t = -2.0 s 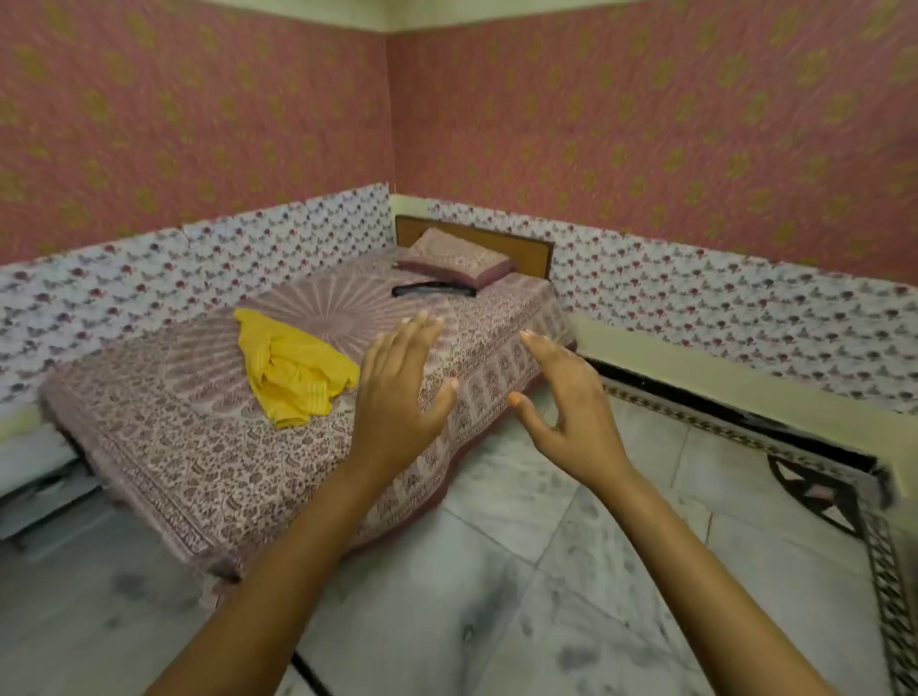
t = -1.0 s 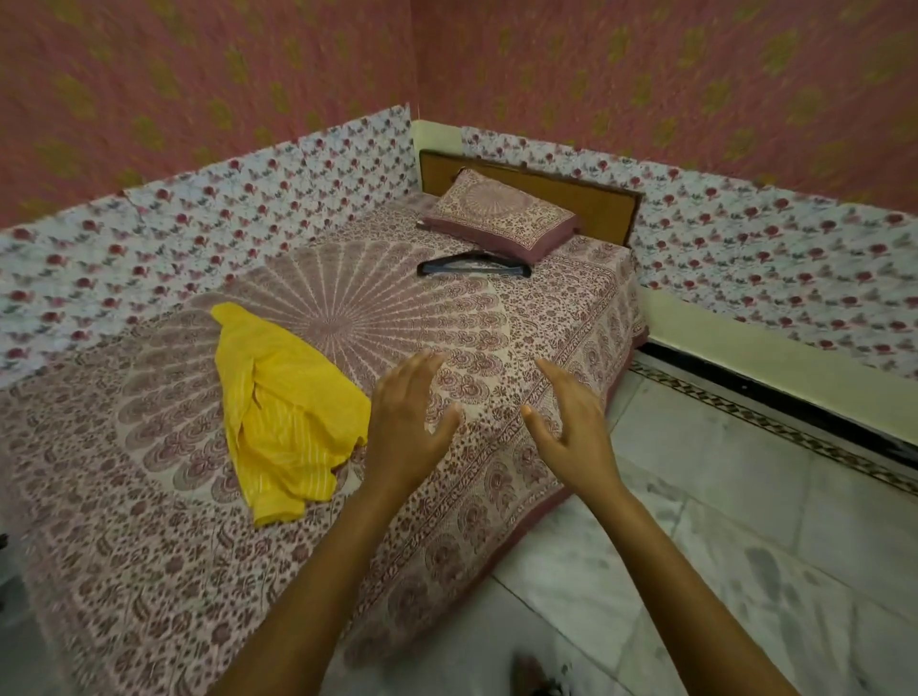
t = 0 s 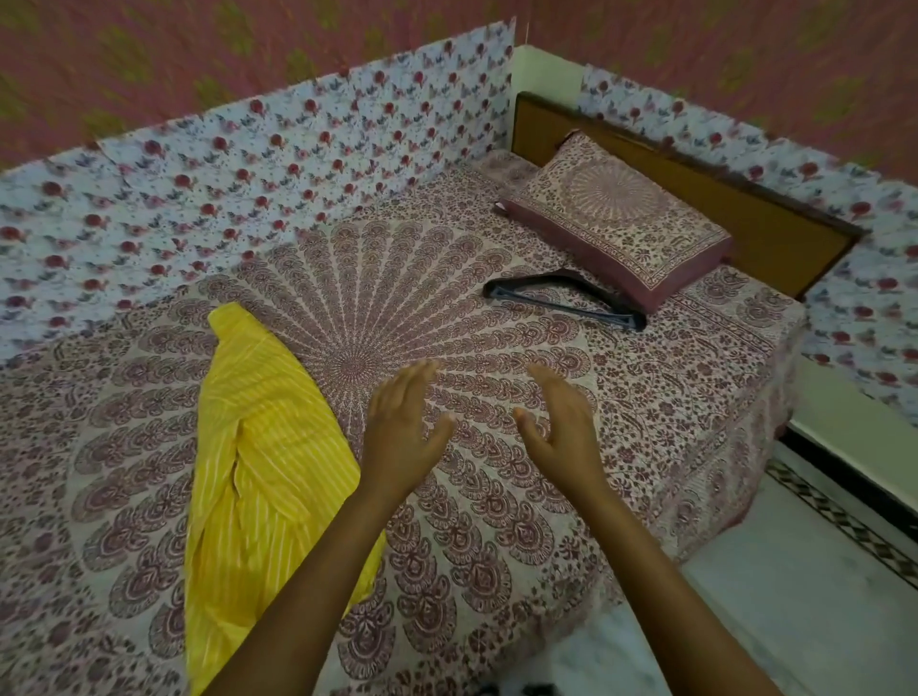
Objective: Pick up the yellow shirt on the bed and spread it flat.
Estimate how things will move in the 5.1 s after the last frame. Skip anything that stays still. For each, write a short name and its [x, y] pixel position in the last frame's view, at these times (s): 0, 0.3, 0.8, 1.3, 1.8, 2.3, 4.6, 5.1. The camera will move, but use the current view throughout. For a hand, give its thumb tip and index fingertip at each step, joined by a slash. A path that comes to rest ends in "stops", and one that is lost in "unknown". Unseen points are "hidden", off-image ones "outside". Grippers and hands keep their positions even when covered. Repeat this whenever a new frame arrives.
yellow striped shirt: [265, 481] [265, 481] [265, 481] [290, 469] [293, 448] [276, 446] [396, 337] [403, 392]
left hand: [453, 409]/[436, 362] [396, 369]/[382, 340] [238, 379]/[222, 372] [212, 390]/[192, 385] [240, 366]/[234, 354] [209, 379]/[217, 370] outside/[32, 7] [291, 250]/[282, 257]
right hand: [517, 405]/[527, 362] [451, 368]/[457, 337] [298, 370]/[299, 355] [255, 382]/[256, 371] [252, 351]/[254, 355] [244, 314]/[243, 311] [445, 12]/[465, 27] [430, 232]/[435, 247]

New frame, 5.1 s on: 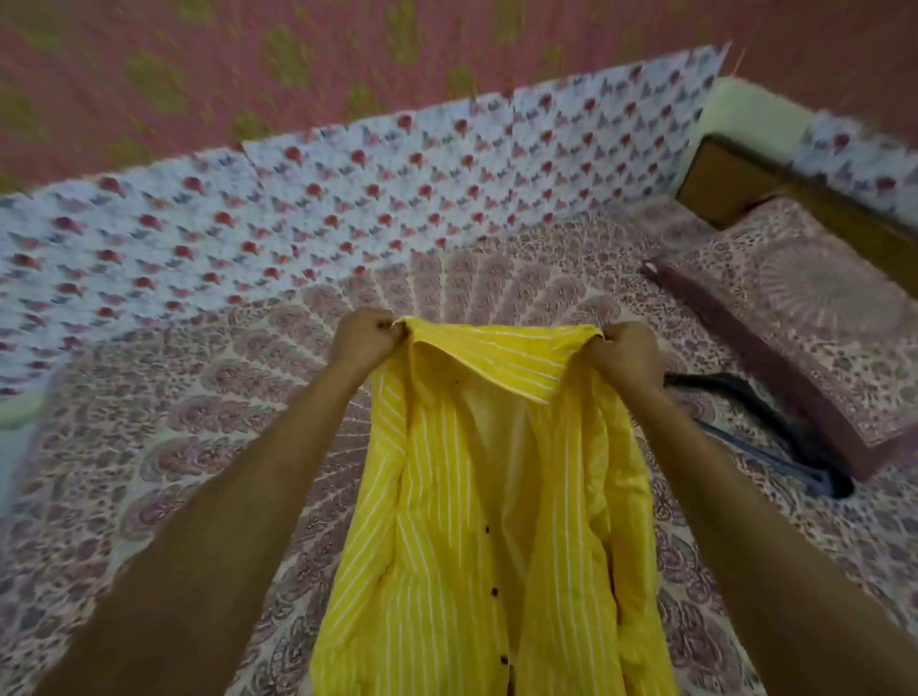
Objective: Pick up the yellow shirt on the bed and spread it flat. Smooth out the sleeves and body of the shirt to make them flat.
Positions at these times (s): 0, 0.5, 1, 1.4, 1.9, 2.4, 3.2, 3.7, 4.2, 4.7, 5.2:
yellow striped shirt: [495, 545] [487, 461] [467, 493] [481, 498] [483, 496] [441, 511] [374, 548] [394, 543] [389, 553] [425, 531] [479, 511]
left hand: [398, 323]/[385, 338] [437, 308]/[435, 310] [371, 422]/[365, 418] [321, 447]/[316, 439] [322, 561]/[292, 548] [241, 567]/[243, 540] [234, 616]/[249, 561] [116, 622]/[108, 618] [118, 679]/[118, 677] [162, 635]/[156, 613] outside/[382, 621]
right hand: [587, 339]/[589, 360] [532, 319]/[533, 323] [460, 426]/[470, 412] [497, 448]/[506, 437] [385, 518]/[381, 505] [327, 520]/[318, 530] [234, 551]/[235, 544] [275, 546]/[311, 524] [221, 639]/[220, 648] [278, 613]/[280, 622] [474, 662]/[509, 613]

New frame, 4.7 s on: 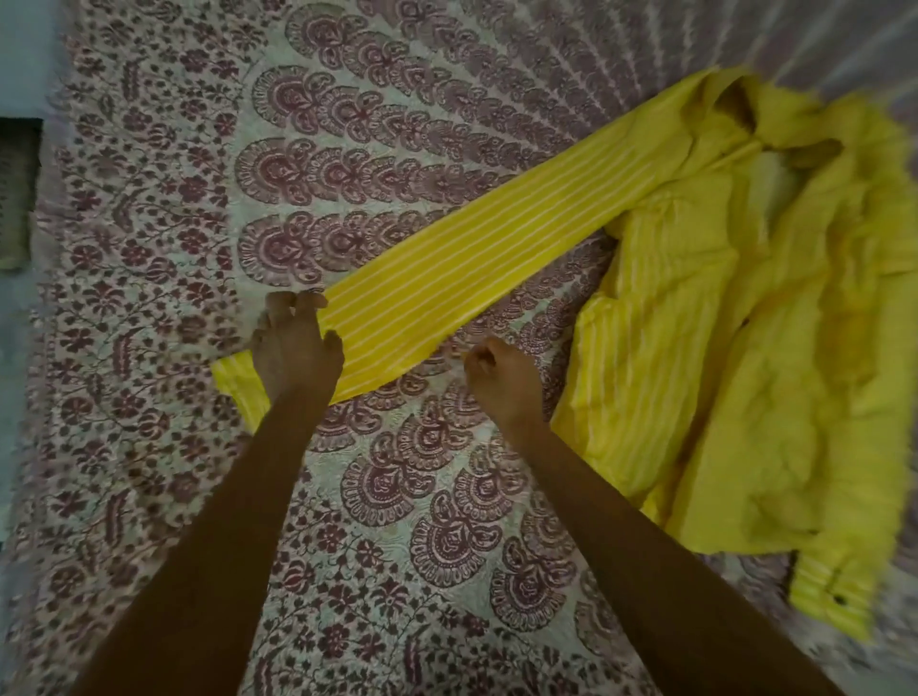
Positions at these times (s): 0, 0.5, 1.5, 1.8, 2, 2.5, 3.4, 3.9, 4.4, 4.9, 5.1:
yellow striped shirt: [739, 330] [729, 317] [732, 318] [734, 316] [740, 320] [730, 319] [730, 339] [730, 347] [723, 365] [720, 363] [728, 351]
left hand: [326, 333]/[316, 303] [609, 502]/[596, 407] [463, 488]/[508, 450] [504, 488]/[522, 465] [495, 474]/[514, 461] [469, 474]/[463, 463] [448, 485]/[460, 472] [445, 496]/[466, 483] [445, 505]/[455, 490] [430, 518]/[451, 505] [486, 465]/[509, 458]
right hand: [470, 357]/[467, 366] [676, 477]/[723, 444] [722, 456]/[712, 446] [710, 460]/[694, 454] [729, 455]/[713, 438] [690, 462]/[688, 471] [682, 529]/[669, 547] [699, 535]/[685, 549] [708, 551]/[690, 563] [692, 569]/[706, 571] [735, 519]/[747, 523]

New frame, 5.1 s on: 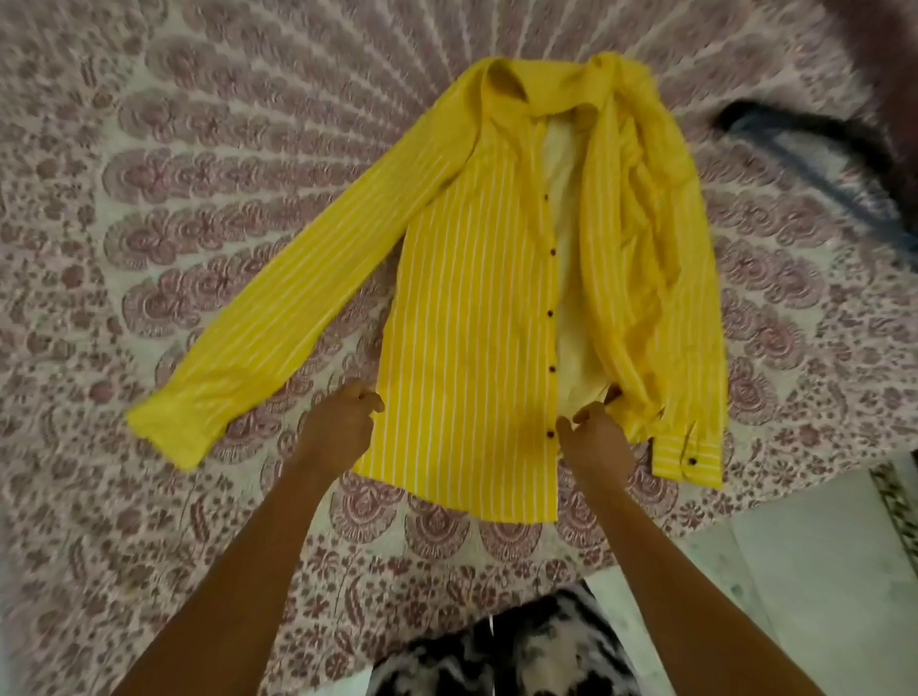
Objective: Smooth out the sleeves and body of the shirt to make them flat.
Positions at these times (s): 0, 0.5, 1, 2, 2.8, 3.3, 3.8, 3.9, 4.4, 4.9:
yellow striped shirt: [545, 280] [545, 280] [543, 253] [544, 251] [551, 228] [550, 241] [561, 242] [547, 236] [579, 233] [598, 203]
left hand: [354, 432]/[373, 422] [514, 287]/[529, 281] [502, 108]/[480, 63] [552, 149]/[562, 142] [613, 238]/[586, 231] [624, 298]/[593, 291] [614, 298]/[563, 278] [618, 285]/[586, 240] [762, 264]/[767, 250] [862, 208]/[866, 212]
right hand: [563, 417]/[579, 418] [640, 301]/[638, 295] [591, 116]/[618, 77] [650, 168]/[659, 147] [836, 246]/[855, 251] [788, 334]/[793, 339] [883, 375]/[892, 399] [865, 369]/[882, 384] [889, 358]/[889, 370] outside

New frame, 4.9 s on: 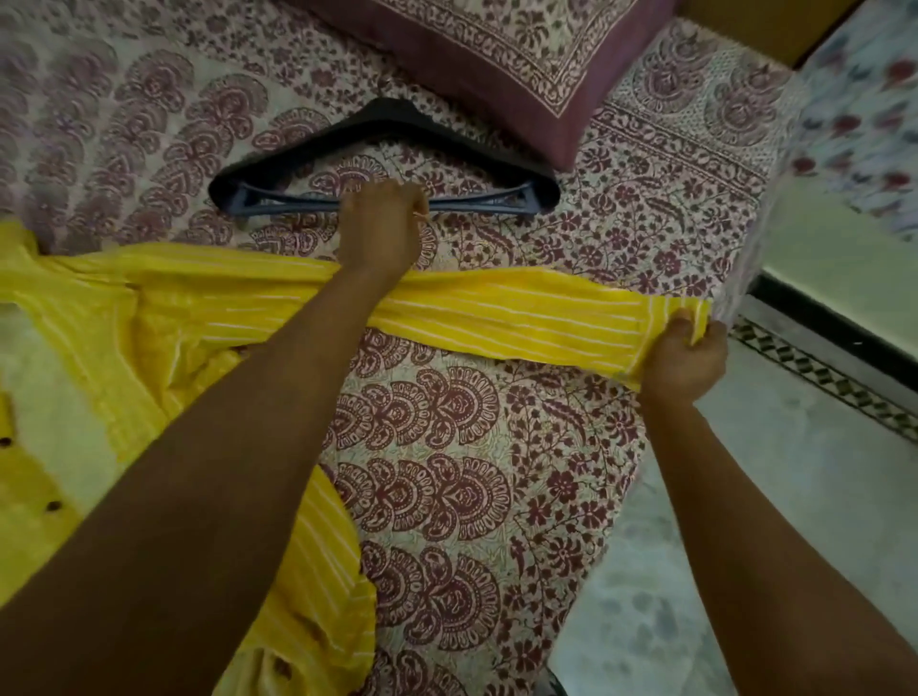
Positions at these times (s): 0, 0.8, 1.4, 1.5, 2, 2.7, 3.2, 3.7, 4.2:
yellow striped shirt: [86, 445] [123, 499] [74, 447] [77, 431] [101, 487] [41, 563] [18, 615] [3, 672] [33, 664]
left hand: [404, 216]/[420, 211] [110, 332]/[115, 308] outside outside [113, 403]/[100, 393] [90, 631]/[86, 631] outside outside outside
right hand: [696, 316]/[697, 325] [285, 298]/[268, 267] [157, 197]/[173, 210] [154, 162]/[169, 166] [213, 386]/[233, 375] [344, 471]/[352, 458] [341, 678]/[353, 604] [355, 652]/[359, 666] [445, 635]/[441, 593]

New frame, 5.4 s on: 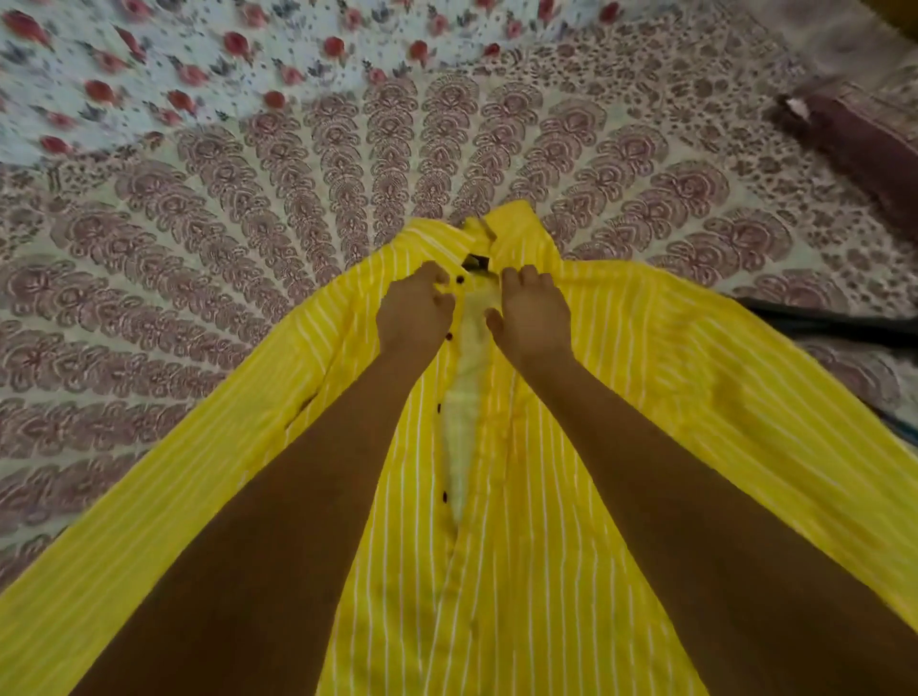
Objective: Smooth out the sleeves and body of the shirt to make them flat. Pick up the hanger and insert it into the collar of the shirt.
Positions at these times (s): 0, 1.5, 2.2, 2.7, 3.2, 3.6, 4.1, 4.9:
yellow striped shirt: [480, 538] [458, 511] [458, 511] [458, 511] [458, 511] [458, 511] [458, 511] [469, 497]
black clothes hanger: [853, 352] [853, 352] [853, 352] [825, 350] [654, 319] [417, 341] [299, 310] [293, 291]
left hand: [448, 292]/[444, 277] [560, 562]/[567, 503] [888, 370]/[868, 327] [885, 278]/[871, 283] [752, 242]/[700, 221] [376, 283]/[348, 269] [204, 260]/[190, 260] [225, 233]/[210, 234]
right hand: [488, 310]/[508, 281] [766, 616]/[768, 533] outside outside outside/[915, 331] [617, 383]/[618, 359] [483, 374]/[500, 347] [498, 270]/[508, 287]

